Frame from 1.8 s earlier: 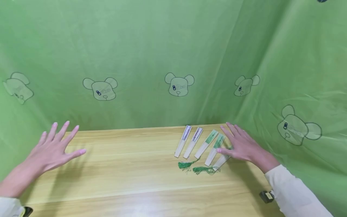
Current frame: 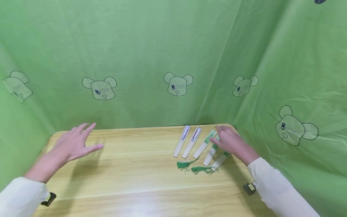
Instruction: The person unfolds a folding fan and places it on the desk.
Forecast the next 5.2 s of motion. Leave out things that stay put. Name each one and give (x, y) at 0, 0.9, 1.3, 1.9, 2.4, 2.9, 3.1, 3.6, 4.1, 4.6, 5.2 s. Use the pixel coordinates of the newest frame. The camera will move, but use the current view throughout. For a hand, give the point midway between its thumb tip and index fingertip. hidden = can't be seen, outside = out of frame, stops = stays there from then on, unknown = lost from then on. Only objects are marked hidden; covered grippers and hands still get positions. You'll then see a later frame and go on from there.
left hand: (108, 134) (121, 133) (127, 134) (139, 134) (152, 136) (164, 142) (168, 143) (178, 144) (182, 148) (187, 151) (186, 149)
right hand: (221, 131) (215, 130) (212, 128) (207, 128) (204, 130) (201, 130) (199, 131) (195, 132) (193, 133) stops

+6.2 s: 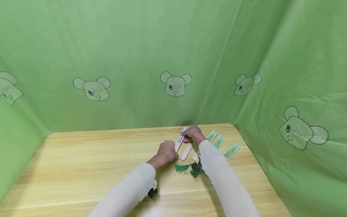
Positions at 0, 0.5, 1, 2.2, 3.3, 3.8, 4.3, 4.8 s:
white floral folding fan: (179, 142) (178, 140) (176, 139) (168, 142) (160, 143) stops
left hand: (183, 154) (181, 154) (179, 154) (172, 155) (166, 152) (165, 153) stops
right hand: (190, 135) (190, 132) (187, 130) (177, 140) (169, 146) (168, 148) stops

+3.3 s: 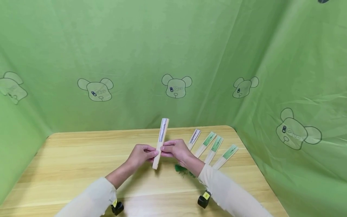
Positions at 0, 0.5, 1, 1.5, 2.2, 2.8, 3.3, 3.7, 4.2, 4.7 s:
white floral folding fan: (160, 143) (159, 145) (159, 144) (159, 144) (156, 143) (154, 142) (152, 141) (150, 140) (149, 140) (147, 139)
left hand: (167, 152) (166, 153) (164, 153) (164, 154) (162, 155) (159, 155) (156, 155) (154, 155) (152, 156) (150, 156)

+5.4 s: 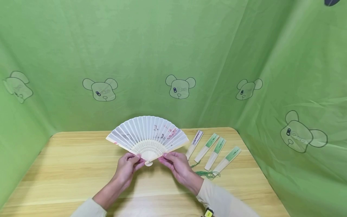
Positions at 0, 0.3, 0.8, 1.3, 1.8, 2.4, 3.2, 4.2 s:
white floral folding fan: (148, 138) (147, 136) (146, 135) (145, 134) (144, 134) (134, 136) (118, 139) (96, 141)
left hand: (149, 155) (148, 153) (145, 152) (146, 152) (144, 152) (132, 152) (112, 154) (88, 154)
right hand: (172, 154) (173, 153) (170, 153) (170, 152) (169, 153) (160, 150) (144, 150) (130, 149)

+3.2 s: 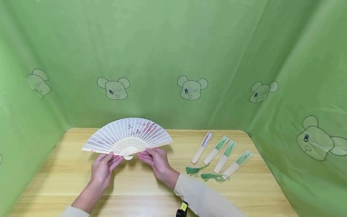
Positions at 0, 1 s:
white floral folding fan: (128, 137) (108, 138)
left hand: (122, 151) (100, 151)
right hand: (154, 149) (140, 148)

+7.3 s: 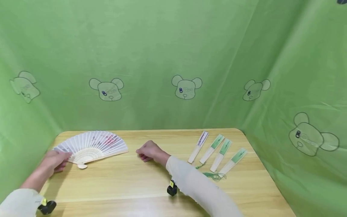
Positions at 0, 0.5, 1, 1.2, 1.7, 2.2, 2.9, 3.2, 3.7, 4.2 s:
left hand: (81, 155) (84, 150) (92, 145) (96, 144) (108, 142) (124, 139) (144, 138) (152, 138) (164, 140) (177, 142)
right hand: (146, 153) (153, 153) (160, 153) (162, 151) (170, 145) (179, 140) (192, 136) (198, 134) (205, 134) (210, 135)

